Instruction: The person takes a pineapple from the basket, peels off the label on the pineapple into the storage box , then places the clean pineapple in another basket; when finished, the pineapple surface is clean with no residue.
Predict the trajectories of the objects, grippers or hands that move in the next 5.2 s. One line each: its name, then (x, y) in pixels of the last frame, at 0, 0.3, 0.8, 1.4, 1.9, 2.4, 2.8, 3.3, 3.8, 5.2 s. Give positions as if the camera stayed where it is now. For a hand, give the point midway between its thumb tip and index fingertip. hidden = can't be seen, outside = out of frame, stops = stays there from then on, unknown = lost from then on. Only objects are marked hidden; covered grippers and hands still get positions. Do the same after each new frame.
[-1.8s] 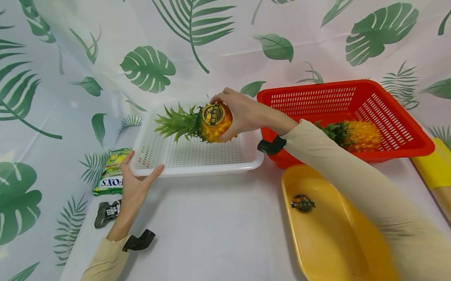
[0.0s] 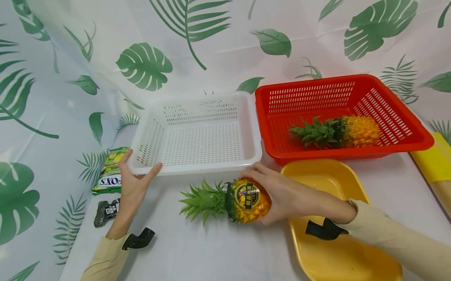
round black and gold label: (248, 197) (246, 195) (246, 190) (245, 189) (244, 188) (244, 188) (244, 188) (244, 188) (244, 188) (243, 192)
left hand: (154, 156) (154, 156) (152, 157) (173, 174) (227, 197) (231, 196) stops
right hand: (253, 199) (252, 198) (252, 196) (251, 195) (252, 195) (252, 194) (257, 193) (261, 190) (256, 183) (246, 191)

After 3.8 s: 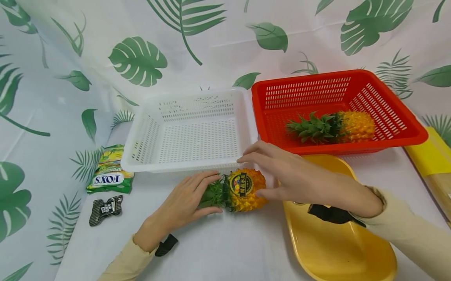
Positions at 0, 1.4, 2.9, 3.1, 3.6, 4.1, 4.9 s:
round black and gold label: (241, 184) (240, 189) (294, 186) (307, 192) (331, 211) stops
right hand: (253, 180) (243, 188) (304, 188) (315, 194) (331, 209) (326, 209) (323, 205)

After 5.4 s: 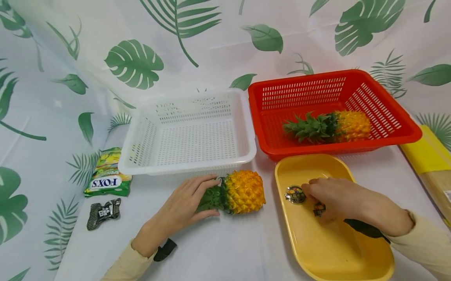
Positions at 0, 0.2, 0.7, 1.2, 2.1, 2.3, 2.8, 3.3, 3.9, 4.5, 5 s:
pineapple: (233, 193) (232, 193) (231, 196) (232, 198) (232, 199) (237, 200) (274, 180) (320, 116) (327, 86) (331, 87) (327, 90)
left hand: (227, 197) (227, 198) (226, 202) (225, 204) (226, 204) (229, 207) (211, 179) (254, 180) (284, 155) (284, 142) (284, 138)
right hand: (324, 210) (309, 203) (258, 193) (247, 196) (250, 199) (255, 200) (298, 179) (350, 119) (352, 88) (357, 88) (350, 90)

